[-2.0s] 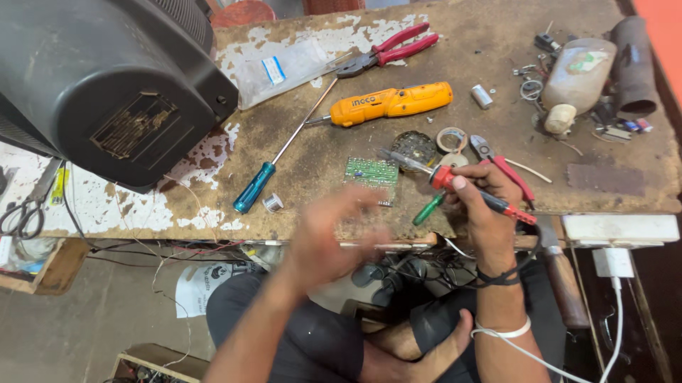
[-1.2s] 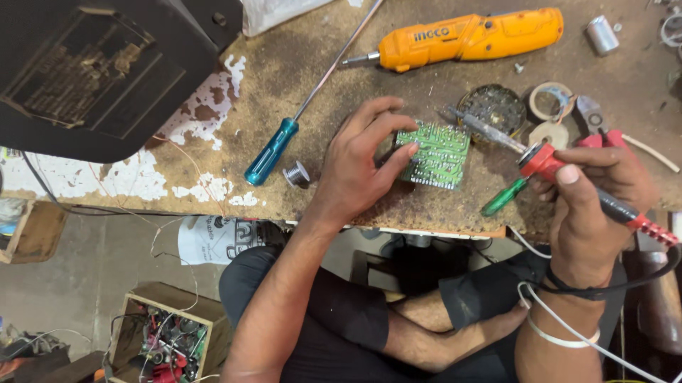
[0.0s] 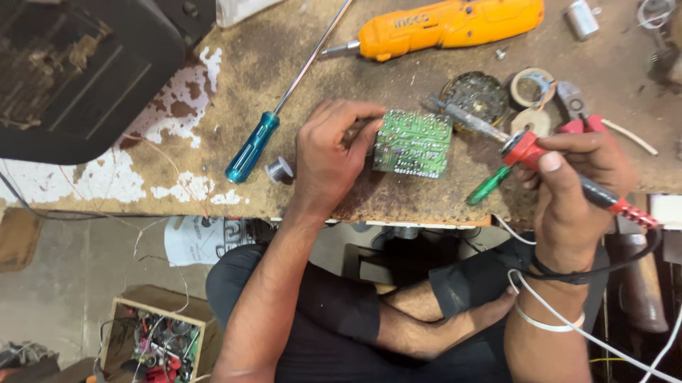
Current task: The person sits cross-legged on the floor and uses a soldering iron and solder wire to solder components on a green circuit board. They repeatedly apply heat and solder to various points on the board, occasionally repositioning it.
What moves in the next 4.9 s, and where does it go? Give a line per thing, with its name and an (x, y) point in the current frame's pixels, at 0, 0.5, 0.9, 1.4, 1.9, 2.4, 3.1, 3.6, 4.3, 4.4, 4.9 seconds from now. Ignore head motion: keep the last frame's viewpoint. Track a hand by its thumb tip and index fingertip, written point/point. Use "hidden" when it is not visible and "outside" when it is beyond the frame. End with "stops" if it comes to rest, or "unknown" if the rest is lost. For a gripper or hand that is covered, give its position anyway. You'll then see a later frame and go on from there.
red and black soldering iron: (524, 151) (518, 153) (514, 150) (511, 148) (519, 149) (519, 155) (508, 158) (511, 157) (524, 163) (532, 169) (529, 171)
green circuit board: (413, 144) (413, 143) (416, 141) (413, 141) (418, 143) (416, 143) (417, 142) (420, 144) (422, 155) stops
left hand: (380, 123)/(378, 112) (381, 125)/(384, 113) (385, 113)/(386, 101) (386, 114)/(385, 104) (390, 116)/(390, 105) (392, 113)/(388, 104) (386, 109)/(387, 103) (386, 105)/(386, 97) (398, 124)/(396, 120) (399, 126)/(396, 121) (410, 131)/(408, 122)
right hand: (549, 157)/(546, 152) (540, 159)/(539, 151) (536, 156)/(535, 146) (531, 154)/(532, 143) (540, 154)/(541, 147) (541, 160)/(542, 153) (519, 173)/(531, 154) (529, 170)/(535, 157) (551, 175)/(553, 168) (561, 178)/(562, 174) (558, 181)/(560, 177)

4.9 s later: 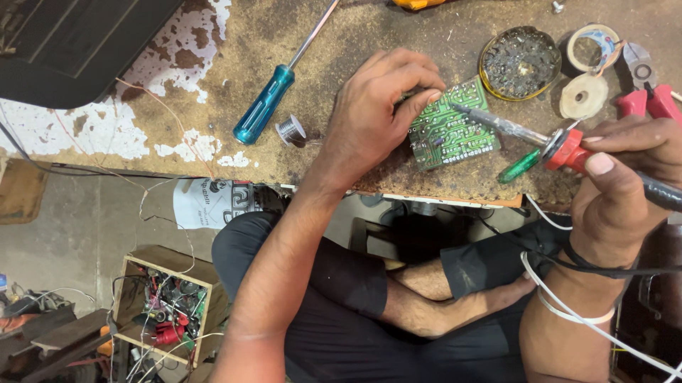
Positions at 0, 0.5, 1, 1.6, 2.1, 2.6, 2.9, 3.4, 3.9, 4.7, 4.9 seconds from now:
red and black soldering iron: (567, 151) (562, 151) (544, 150) (540, 151) (544, 144) (523, 166) (518, 170) (518, 171) (516, 170) (562, 168) (600, 160)
left hand: (437, 98)/(437, 87) (431, 103)/(425, 94) (432, 106)/(423, 94) (431, 107)/(422, 97) (431, 108)/(424, 98) (432, 109)/(426, 98) (432, 109)/(425, 99) (433, 109)/(426, 99) (432, 108)/(425, 101) (433, 112)/(424, 102) (438, 118)/(428, 90)
right hand: (601, 164)/(603, 161) (595, 164)/(597, 160) (568, 158)/(575, 152) (561, 159)/(567, 153) (577, 143)/(574, 143) (534, 173)/(551, 165) (527, 181)/(547, 170) (526, 183)/(546, 169) (527, 184)/(544, 172) (584, 183)/(595, 178) (623, 176)/(627, 168)

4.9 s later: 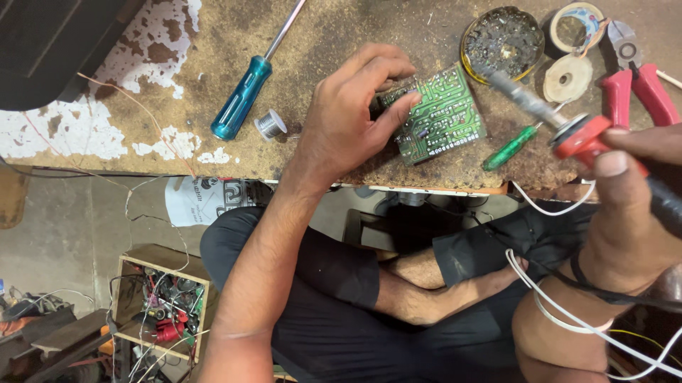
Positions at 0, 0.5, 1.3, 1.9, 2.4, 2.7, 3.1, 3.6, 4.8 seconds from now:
red and black soldering iron: (584, 139) (570, 95) (571, 161) (555, 161) (552, 159) (545, 163) (527, 167) (606, 159) (586, 149)
green circuit board: (438, 115) (434, 117) (430, 124) (429, 126) (430, 125) (431, 125) (428, 124) (442, 128) (443, 127)
left hand: (420, 103)/(409, 74) (432, 179)/(424, 74) (399, 154)/(434, 81) (400, 154)/(435, 85) (401, 154)/(436, 85) (407, 155)/(440, 86) (403, 154)/(436, 75) (441, 92)/(441, 76) (443, 92)/(429, 93)
right hand: (606, 155)/(611, 146) (571, 122)/(600, 104) (598, 180)/(598, 168) (579, 172)/(592, 171) (580, 173)/(589, 169) (573, 177)/(583, 176) (550, 192)/(567, 187) (649, 192)/(633, 167) (621, 175)/(614, 162)

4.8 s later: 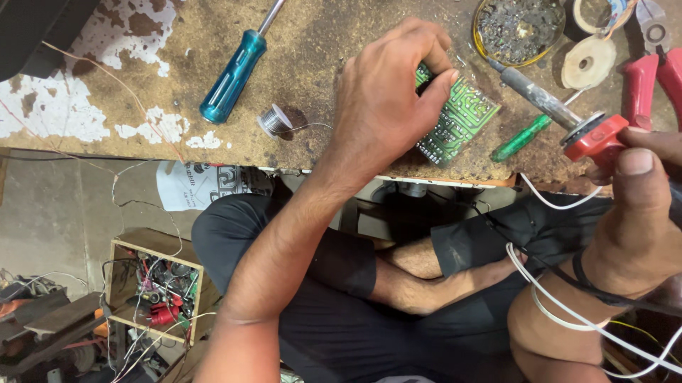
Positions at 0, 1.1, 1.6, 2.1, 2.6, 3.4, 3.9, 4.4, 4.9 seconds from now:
red and black soldering iron: (598, 139) (596, 151) (577, 148) (553, 162) (574, 156) (623, 147) (622, 148) (624, 144) (627, 145)
green circuit board: (450, 113) (459, 117) (458, 118) (462, 119) (461, 116) (456, 115) (446, 126) (422, 109) (444, 88)
left hand: (452, 74)/(436, 75) (463, 69)/(443, 73) (466, 73)/(445, 77) (464, 71)/(446, 75) (460, 73)/(444, 76) (441, 89)/(445, 59) (439, 88)/(443, 68) (422, 82)/(441, 43) (459, 150)/(466, 58)
right hand: (635, 168)/(627, 154) (643, 174)/(625, 162) (616, 161)/(604, 157) (570, 189)/(586, 181) (593, 178)/(596, 171) (660, 177)/(647, 165) (658, 173)/(649, 161) (663, 177)/(650, 164) (664, 176)/(651, 163)

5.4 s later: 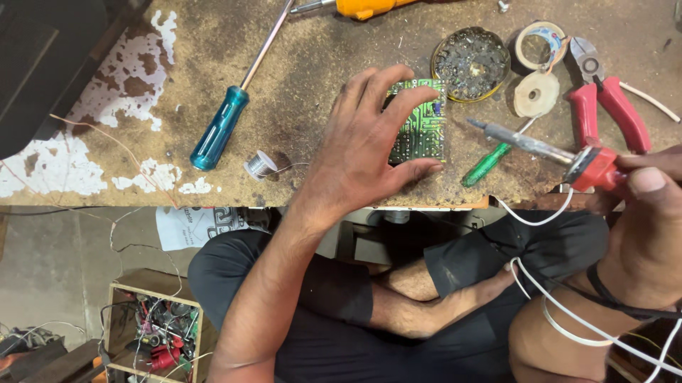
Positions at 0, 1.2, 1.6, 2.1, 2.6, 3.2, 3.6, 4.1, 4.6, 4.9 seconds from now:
red and black soldering iron: (596, 170) (517, 193) (523, 197) (512, 185) (519, 187) (538, 124) (523, 108) (554, 112) stops
green circuit board: (412, 121) (412, 122) (411, 122) (406, 119) (406, 119) (406, 111) (408, 110) (401, 110) (388, 101) (385, 97)
left hand: (439, 175)/(433, 96) (442, 178)/(428, 74) (439, 179)/(429, 77) (435, 175)/(409, 67) (436, 173)/(404, 61) (432, 166)/(393, 45) (439, 176)/(388, 40) (409, 114)/(344, 44) (396, 99)/(359, 62) (382, 97)/(347, 56)
right hand: (646, 182)/(619, 180) (520, 220)/(538, 196) (524, 226)/(539, 202) (509, 219)/(508, 211) (522, 215)/(540, 187) (535, 149)/(559, 133) (518, 133)/(535, 119) (573, 133)/(575, 127) stops

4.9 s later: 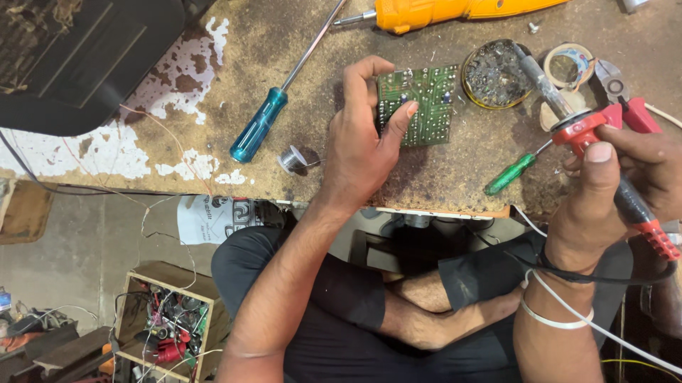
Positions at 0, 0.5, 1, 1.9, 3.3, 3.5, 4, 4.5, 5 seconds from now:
red and black soldering iron: (580, 130) (576, 132) (574, 134) (562, 128) (566, 129) (565, 126) (562, 121) (565, 127) (567, 130)
green circuit board: (416, 106) (416, 106) (417, 106) (417, 99) (410, 85) (412, 85) (415, 87) (409, 100) (407, 109)
left hand: (412, 106)/(383, 67) (412, 126)/(405, 53) (413, 124)/(407, 49) (412, 116)/(389, 31) (401, 79)/(398, 54) (410, 82)/(399, 48) (417, 86)/(399, 66) (413, 95)/(413, 82) (410, 104)/(419, 80)
right hand: (599, 152)/(602, 147) (601, 149)/(602, 143) (599, 154)/(604, 143) (588, 136)/(585, 134) (593, 144)/(598, 135) (590, 135)/(591, 131) (585, 128)/(585, 126) (590, 139)/(588, 134) (591, 142)/(596, 131)

